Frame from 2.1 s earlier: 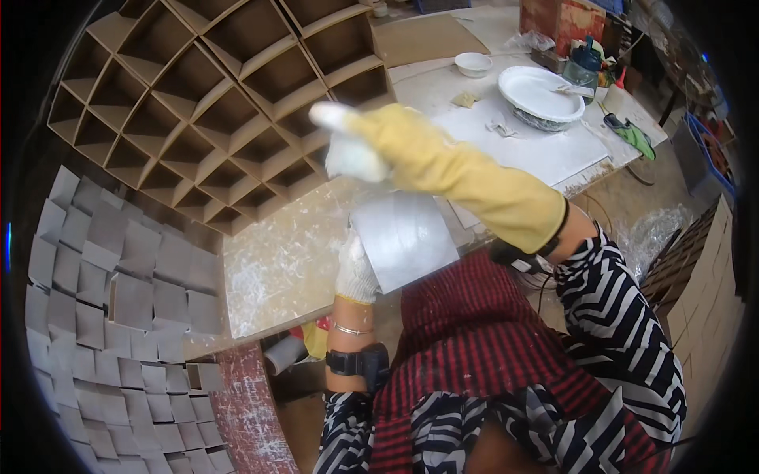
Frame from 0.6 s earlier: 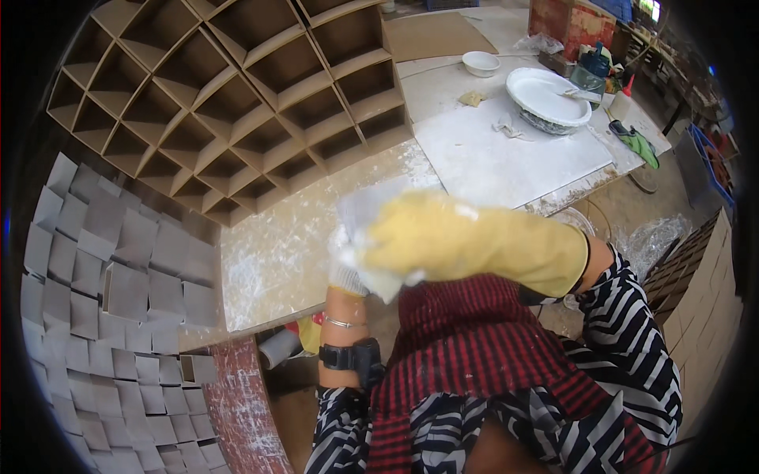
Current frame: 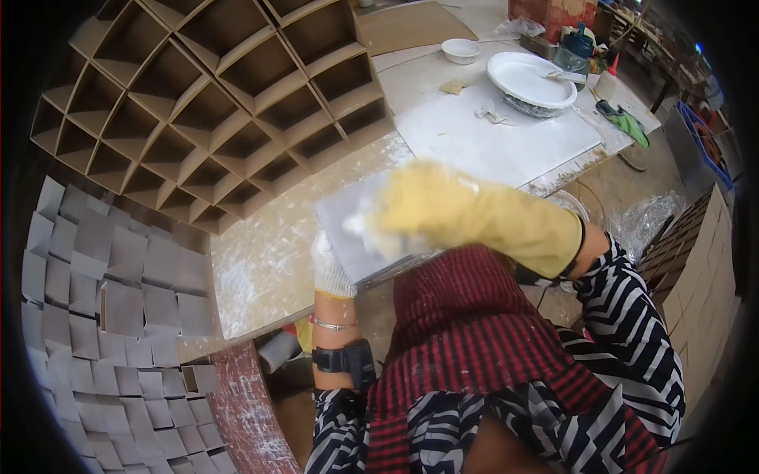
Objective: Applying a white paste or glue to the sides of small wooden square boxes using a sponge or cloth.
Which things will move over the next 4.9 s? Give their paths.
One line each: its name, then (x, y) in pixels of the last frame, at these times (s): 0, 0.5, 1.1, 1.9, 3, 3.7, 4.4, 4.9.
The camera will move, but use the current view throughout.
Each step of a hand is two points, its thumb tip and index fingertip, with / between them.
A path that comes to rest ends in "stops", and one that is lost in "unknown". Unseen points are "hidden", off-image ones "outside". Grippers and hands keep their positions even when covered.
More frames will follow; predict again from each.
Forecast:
white-coated square wooden box: (371, 226) (375, 219) (370, 219) (359, 217) (353, 211) (381, 224) (351, 228) (372, 237)
white paste-soaked sponge: (389, 236) (408, 158) (358, 161) (371, 197) (419, 185) (368, 161) (383, 247) (374, 212)
left hand: (327, 215)/(348, 199) (335, 217)/(350, 197) (334, 215)/(352, 201) (322, 205)/(346, 187) (357, 207)/(342, 195) (329, 217)/(351, 198) (336, 216)/(351, 198) (351, 222)/(354, 204)
right hand: (393, 232)/(364, 229) (397, 166)/(362, 141) (359, 185)/(335, 116) (374, 225)/(331, 191) (422, 224)/(397, 157) (369, 177)/(339, 146) (396, 227)/(365, 215) (378, 201)/(356, 191)

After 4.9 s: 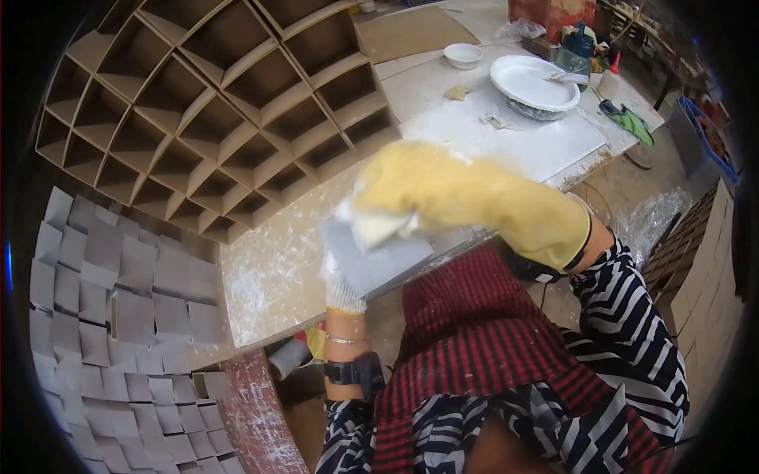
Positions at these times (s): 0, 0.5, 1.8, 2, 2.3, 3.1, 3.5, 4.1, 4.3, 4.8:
white-coated square wooden box: (377, 246) (377, 236) (347, 229) (370, 234) (345, 226) (353, 251) (403, 262) (255, 262) (219, 279) (85, 329)
white paste-soaked sponge: (377, 224) (460, 140) (383, 276) (338, 198) (356, 275) (397, 215) (322, 186) (402, 214) (404, 228) (395, 232)
left hand: (355, 232)/(358, 214) (365, 260)/(361, 238) (367, 266)/(363, 233) (381, 272)/(383, 239) (375, 277)/(376, 251) (393, 281)/(400, 245) (414, 317)/(422, 287) (210, 276)/(236, 245) (183, 303)/(198, 267) (51, 321)/(65, 306)
right hand: (381, 212)/(359, 204) (447, 135)/(437, 103) (398, 263)/(355, 262) (353, 197)/(313, 192) (368, 261)/(337, 258) (413, 195)/(364, 189) (339, 191)/(307, 192) (398, 218)/(377, 180) (399, 234)/(382, 197) (391, 238)/(379, 203)

